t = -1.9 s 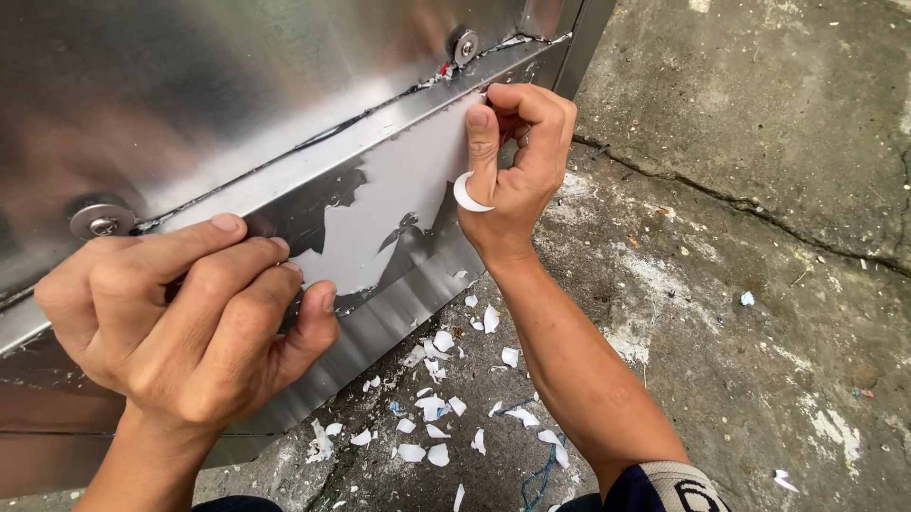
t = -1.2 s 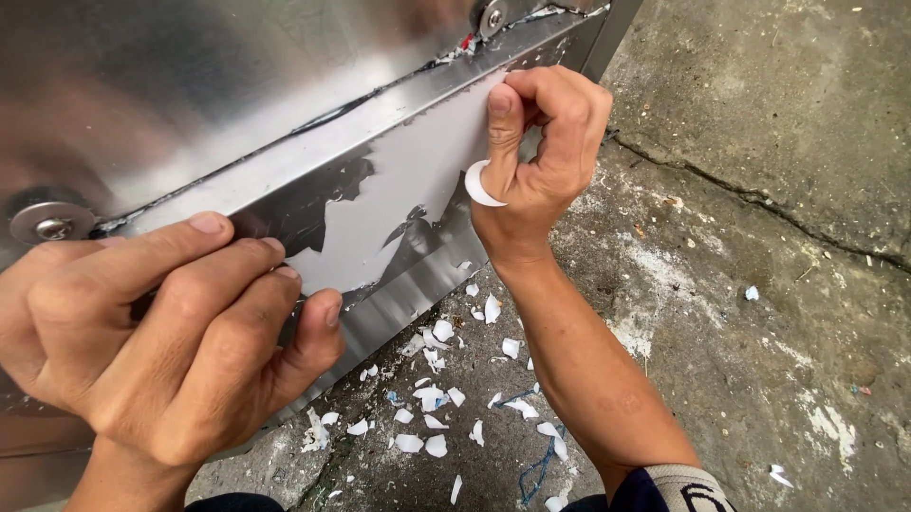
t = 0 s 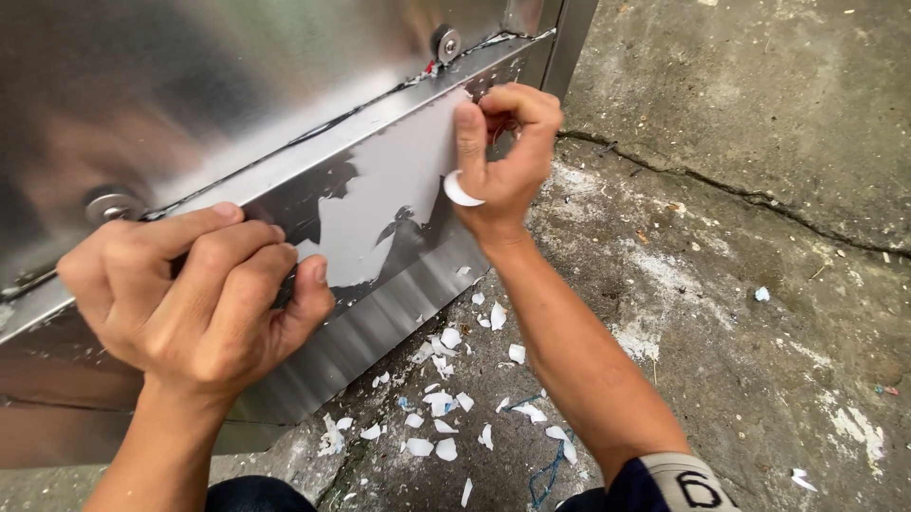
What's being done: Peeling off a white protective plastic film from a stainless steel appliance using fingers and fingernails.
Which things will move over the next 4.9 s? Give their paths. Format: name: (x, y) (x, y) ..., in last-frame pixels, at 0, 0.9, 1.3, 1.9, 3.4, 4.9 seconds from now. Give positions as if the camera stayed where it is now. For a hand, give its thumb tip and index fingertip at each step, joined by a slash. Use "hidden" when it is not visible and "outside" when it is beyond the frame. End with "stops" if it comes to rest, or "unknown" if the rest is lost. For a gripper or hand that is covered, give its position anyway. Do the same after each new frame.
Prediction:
curled white film strip: (454, 192) (434, 194) (434, 194) (434, 194) (434, 194) hidden
left hand: (314, 232)/(288, 251) (317, 235)/(293, 255) (309, 235)/(290, 256) (308, 234)/(290, 257) (297, 230)/(280, 254) (293, 221)/(275, 256)
right hand: (465, 103)/(492, 99) (474, 97)/(477, 98) (457, 108)/(475, 90) (464, 109)/(470, 113) (454, 124)/(457, 123) (424, 260)/(434, 263)

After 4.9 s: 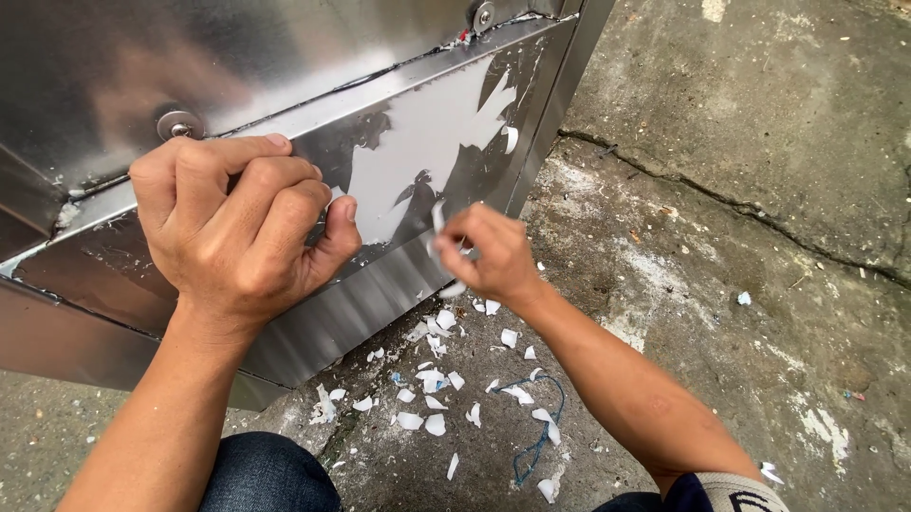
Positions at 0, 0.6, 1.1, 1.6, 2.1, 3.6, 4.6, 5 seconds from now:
left hand: (338, 165)/(318, 197) (338, 172)/(310, 201) (348, 181)/(323, 203) (350, 182)/(328, 201) (341, 179)/(319, 206) (344, 183)/(323, 204) (336, 178)/(314, 205) (328, 175)/(311, 202)
right hand: (439, 230)/(449, 234) (517, 147)/(539, 173) (531, 201)/(561, 239) (510, 95)/(519, 84) (497, 77)/(502, 70) (510, 88)/(513, 85) (492, 156)/(498, 154) (549, 153)/(551, 157)

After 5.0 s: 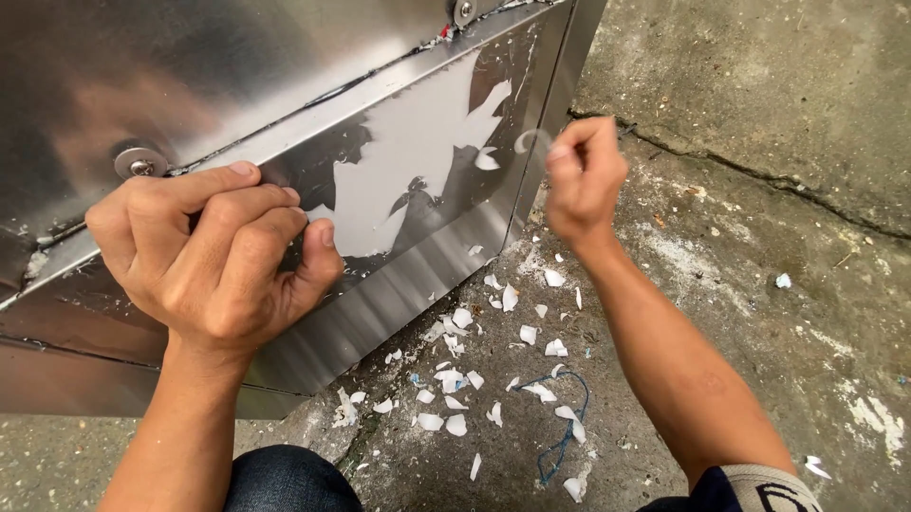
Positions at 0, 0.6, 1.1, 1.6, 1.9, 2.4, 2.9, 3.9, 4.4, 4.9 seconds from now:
left hand: (313, 191)/(299, 221) (317, 195)/(303, 223) (328, 196)/(308, 220) (332, 196)/(310, 223) (335, 197)/(305, 226) (332, 198)/(303, 229) (333, 193)/(308, 218) (326, 199)/(299, 231) (332, 199)/(299, 228) (318, 199)/(294, 230)
right hand: (560, 142)/(562, 145) (525, 105)/(528, 102) (506, 90)/(512, 98) (504, 91)/(519, 98) (508, 91)/(519, 95) (511, 88)/(523, 91) (510, 89)/(522, 97) (518, 91)/(532, 99) (518, 92)/(529, 100) (494, 93)/(502, 90)

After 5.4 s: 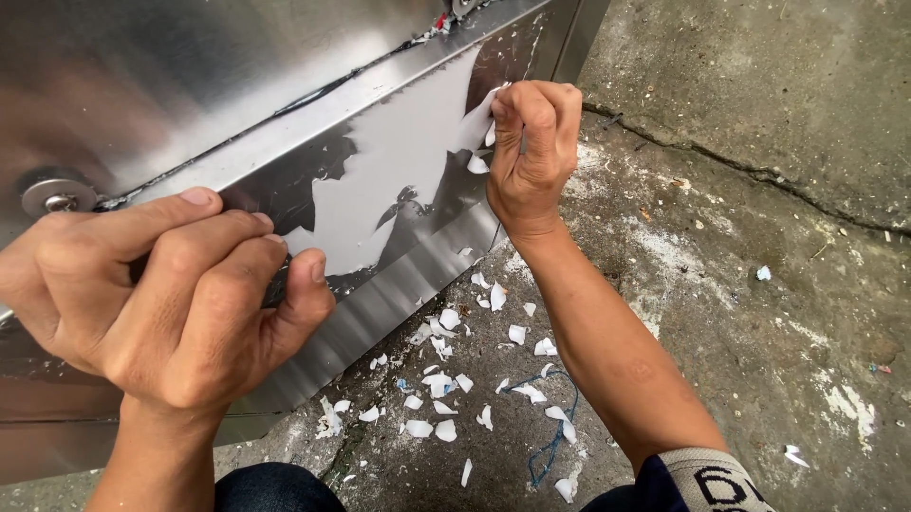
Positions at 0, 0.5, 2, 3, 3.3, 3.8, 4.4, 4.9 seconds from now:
white protective plastic film: (393, 156) (381, 184) stops
left hand: (305, 218)/(275, 258) (291, 238)/(270, 264) (300, 235)/(272, 264) (294, 234)/(268, 267) (288, 237)/(264, 265) (279, 233)/(260, 267) (273, 240)/(253, 278) (311, 252)/(282, 266)
right hand: (500, 96)/(501, 88) (495, 98)/(502, 86) (493, 97)/(503, 89) (498, 120)/(502, 120) (497, 132)/(503, 135) (488, 168)/(492, 171) (504, 152)/(518, 148) (455, 151)/(468, 158)

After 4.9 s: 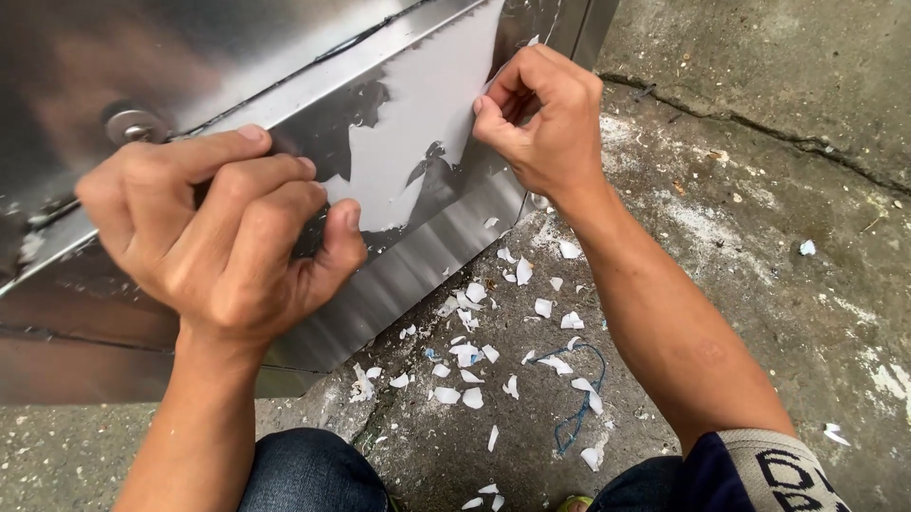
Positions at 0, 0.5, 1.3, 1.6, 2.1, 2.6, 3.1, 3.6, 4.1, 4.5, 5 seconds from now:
white protective plastic film: (419, 111) (404, 98) (413, 98) (411, 98) (410, 100) (410, 102) (411, 102) (409, 103) stops
left hand: (349, 175)/(321, 192) (330, 182)/(307, 209) (336, 173)/(311, 208) (343, 170)/(312, 206) (335, 168)/(313, 204) (335, 161)/(314, 197) (335, 156)/(315, 194) (344, 175)/(313, 204) (345, 156)/(313, 186) (342, 155)/(308, 194) (338, 164)/(308, 197)
right hand: (484, 104)/(497, 109) (485, 95)/(499, 105) (493, 92)/(508, 102) (491, 88)/(509, 100) (488, 99)/(510, 105) (491, 100)/(510, 107) (494, 101)/(510, 110) (498, 92)/(514, 104) (492, 82)/(512, 93) stops

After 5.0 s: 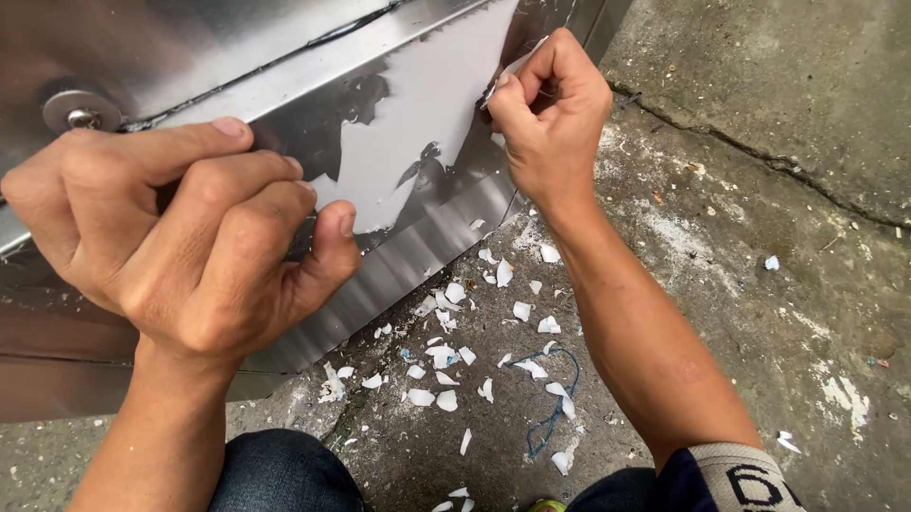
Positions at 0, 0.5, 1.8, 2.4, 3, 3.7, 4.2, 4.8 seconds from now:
white protective plastic film: (419, 108) (418, 99) (444, 118) (453, 117) (447, 115) stops
left hand: (341, 172)/(305, 207) (343, 166)/(302, 194) (364, 182)/(333, 209) (353, 196)/(327, 224) (333, 194)/(310, 229) (328, 191)/(308, 223) (330, 197)/(304, 228) (313, 184)/(292, 205)
right hand: (506, 82)/(524, 98) (489, 98)/(517, 115) (497, 106)/(515, 99) (510, 113)/(516, 115) (519, 112)/(516, 124) (528, 116)/(520, 119) (579, 140)/(567, 134) (496, 143)/(507, 145)

